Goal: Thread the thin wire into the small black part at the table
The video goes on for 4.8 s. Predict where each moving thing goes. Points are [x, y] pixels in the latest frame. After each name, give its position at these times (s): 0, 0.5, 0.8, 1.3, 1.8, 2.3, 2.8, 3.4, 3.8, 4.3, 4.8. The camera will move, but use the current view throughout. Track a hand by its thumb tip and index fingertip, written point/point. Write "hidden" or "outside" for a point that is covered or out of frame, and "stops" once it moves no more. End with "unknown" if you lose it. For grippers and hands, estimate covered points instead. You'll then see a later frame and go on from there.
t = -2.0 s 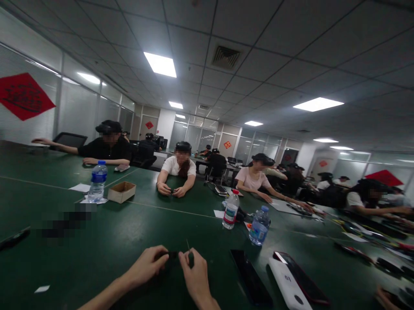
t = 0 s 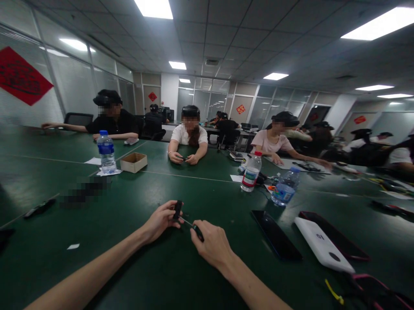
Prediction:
small black plastic part: [178, 210] [180, 212] [180, 210] [178, 210] [179, 211] [178, 214] [178, 213] [178, 212] [182, 219] [177, 212] [178, 213]
small black-handled screwdriver: [195, 229] [196, 228] [196, 227] [199, 222] [197, 224] [197, 224] [195, 229] [195, 227] [205, 214] [196, 227] [197, 228]
right hand: [193, 229]/[191, 228] [194, 229]/[193, 228] [194, 229]/[193, 227] [197, 222]/[196, 221] [196, 227]/[194, 223] [196, 226]/[193, 218] [195, 230]/[192, 226] [194, 229]/[191, 224] [204, 217]/[201, 214] [194, 227]/[192, 224] [194, 227]/[191, 225]

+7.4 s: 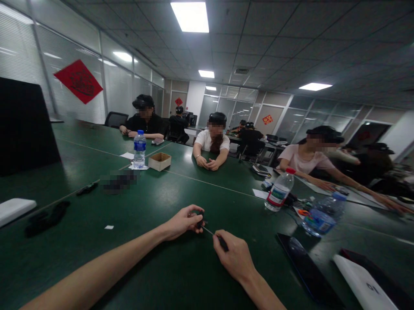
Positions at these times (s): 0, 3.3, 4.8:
small black plastic part: [199, 221] [206, 239] [206, 239]
left hand: [202, 214]/[204, 211] [119, 178]/[119, 174] [126, 177]/[120, 175]
right hand: [216, 237]/[214, 240] [209, 243]/[213, 246] [210, 242]/[213, 245]

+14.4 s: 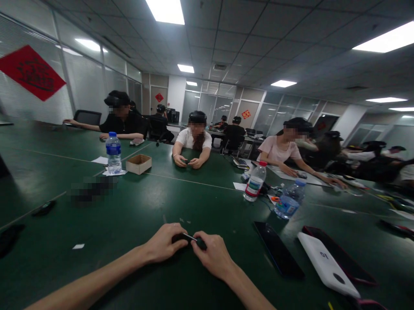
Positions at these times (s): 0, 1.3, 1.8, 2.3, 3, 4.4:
small black plastic part: [179, 238] [181, 221] [178, 219] [177, 219] [178, 222] [177, 219]
left hand: [188, 241]/[190, 239] [182, 229]/[179, 221] [179, 219]/[183, 219] [179, 219]/[182, 220] [181, 223]/[180, 226] [175, 217]/[177, 212]
right hand: [193, 241]/[192, 240] [195, 234]/[192, 229] [193, 237]/[191, 234] [192, 238]/[191, 238] [192, 240]/[192, 242] [196, 235]/[194, 235]

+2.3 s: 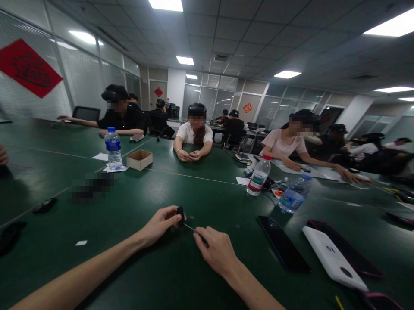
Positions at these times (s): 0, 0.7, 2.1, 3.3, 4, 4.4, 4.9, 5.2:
small black-handled screwdriver: [199, 235] [196, 236] [200, 232] [198, 236] [198, 236] [197, 235] [197, 233] [207, 224]
left hand: [183, 215]/[185, 216] [184, 219]/[184, 222] [179, 213]/[180, 208] [181, 215]/[185, 210] [184, 221]/[188, 217] [184, 218]/[188, 218] stops
right hand: [197, 234]/[195, 234] [197, 236]/[196, 238] [200, 231]/[198, 230] [198, 236]/[195, 233] [198, 235]/[196, 235] [197, 234]/[197, 233] [198, 233]/[197, 233] [206, 224]/[202, 226]

